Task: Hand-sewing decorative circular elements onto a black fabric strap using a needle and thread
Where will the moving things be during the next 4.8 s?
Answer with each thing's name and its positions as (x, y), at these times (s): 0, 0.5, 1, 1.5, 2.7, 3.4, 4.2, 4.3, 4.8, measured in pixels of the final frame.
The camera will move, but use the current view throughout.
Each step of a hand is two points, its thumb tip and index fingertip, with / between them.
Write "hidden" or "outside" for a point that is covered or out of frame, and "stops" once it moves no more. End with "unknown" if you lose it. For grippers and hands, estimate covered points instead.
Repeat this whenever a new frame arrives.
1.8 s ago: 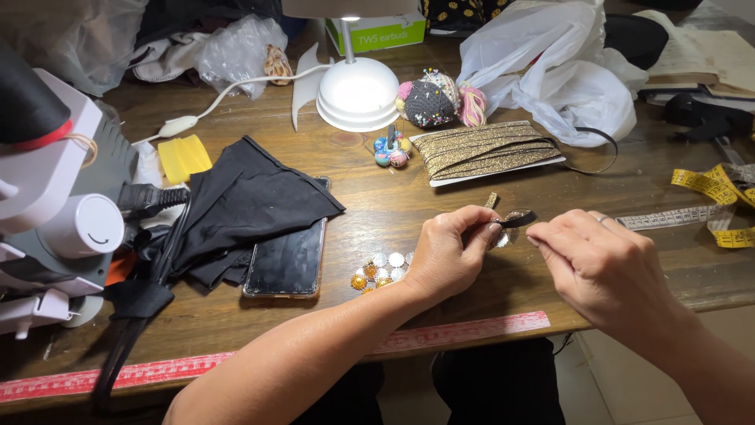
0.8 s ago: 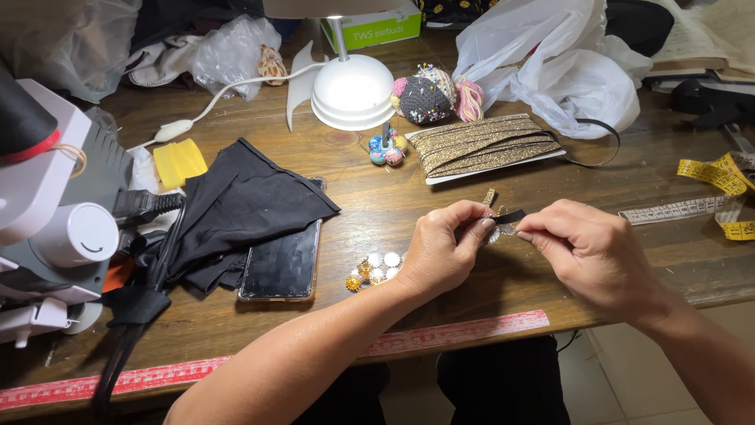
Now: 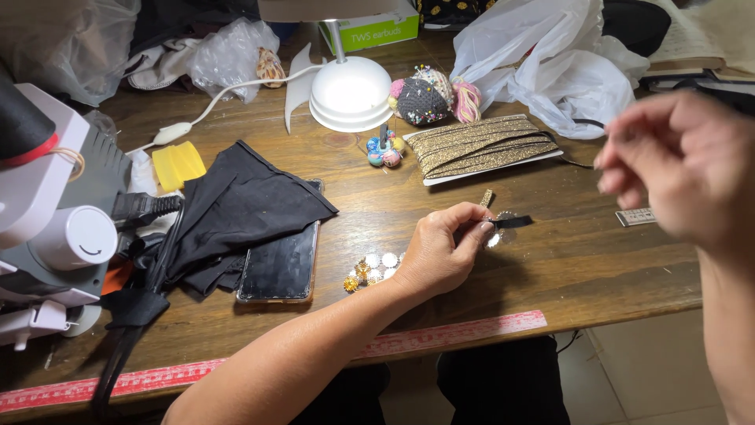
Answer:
sewing needle with thread: (562, 139) (608, 39) (541, 88) (496, 198) (494, 223) (593, 211) (536, 234) (530, 236) (507, 246)
left hand: (489, 227)/(492, 226) (492, 231)/(495, 233) (495, 242)/(498, 246) (493, 236)/(496, 246) (494, 233)/(493, 243) (492, 227)/(491, 239) (493, 232)/(491, 242) (492, 229)/(489, 241) (491, 225)/(491, 240)
right hand: (615, 128)/(613, 133) (583, 58)/(587, 58) (532, 95)/(532, 97) (510, 214)/(501, 217) (508, 223)/(494, 221) (571, 223)/(588, 210) unknown

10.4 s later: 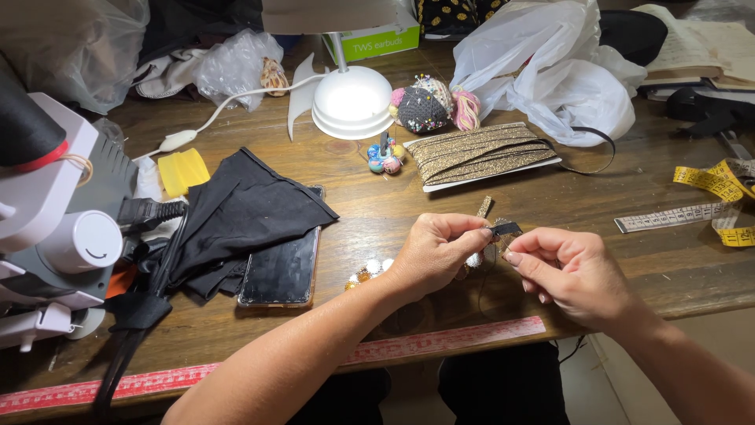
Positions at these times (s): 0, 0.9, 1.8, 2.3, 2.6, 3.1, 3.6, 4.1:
sewing needle with thread: (500, 247) (504, 244) (506, 247) (506, 246) (506, 246) (504, 244) (502, 242) (505, 226)
right hand: (510, 258)/(507, 262) (511, 257)/(508, 264) (512, 260)/(506, 262) (513, 259)/(508, 264) (512, 259)/(506, 262) (509, 257)/(504, 260) (504, 252)/(507, 257) (507, 265)/(505, 239)

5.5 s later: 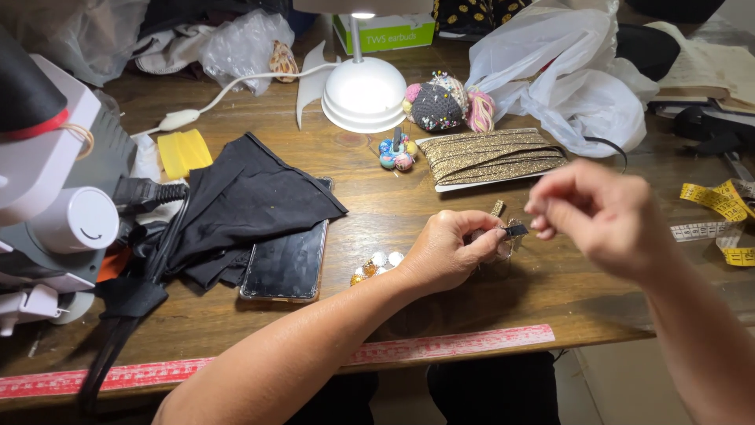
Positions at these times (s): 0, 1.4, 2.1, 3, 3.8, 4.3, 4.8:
black and gold strap with round ornaments: (508, 233) (511, 235) (512, 236) (514, 250) (526, 264) (532, 284) (532, 277)
sewing needle with thread: (540, 202) hidden hidden hidden (678, 41) (714, 46) (573, 140)
left hand: (503, 233)/(507, 241) (505, 238)/(510, 242) (503, 239)/(507, 241) (504, 258)/(497, 274) (520, 259)/(520, 258) (524, 280)/(519, 275) (521, 269)/(524, 270)
right hand: (541, 201)/(536, 206) (573, 253)/(562, 242) (683, 251)/(672, 238) unknown

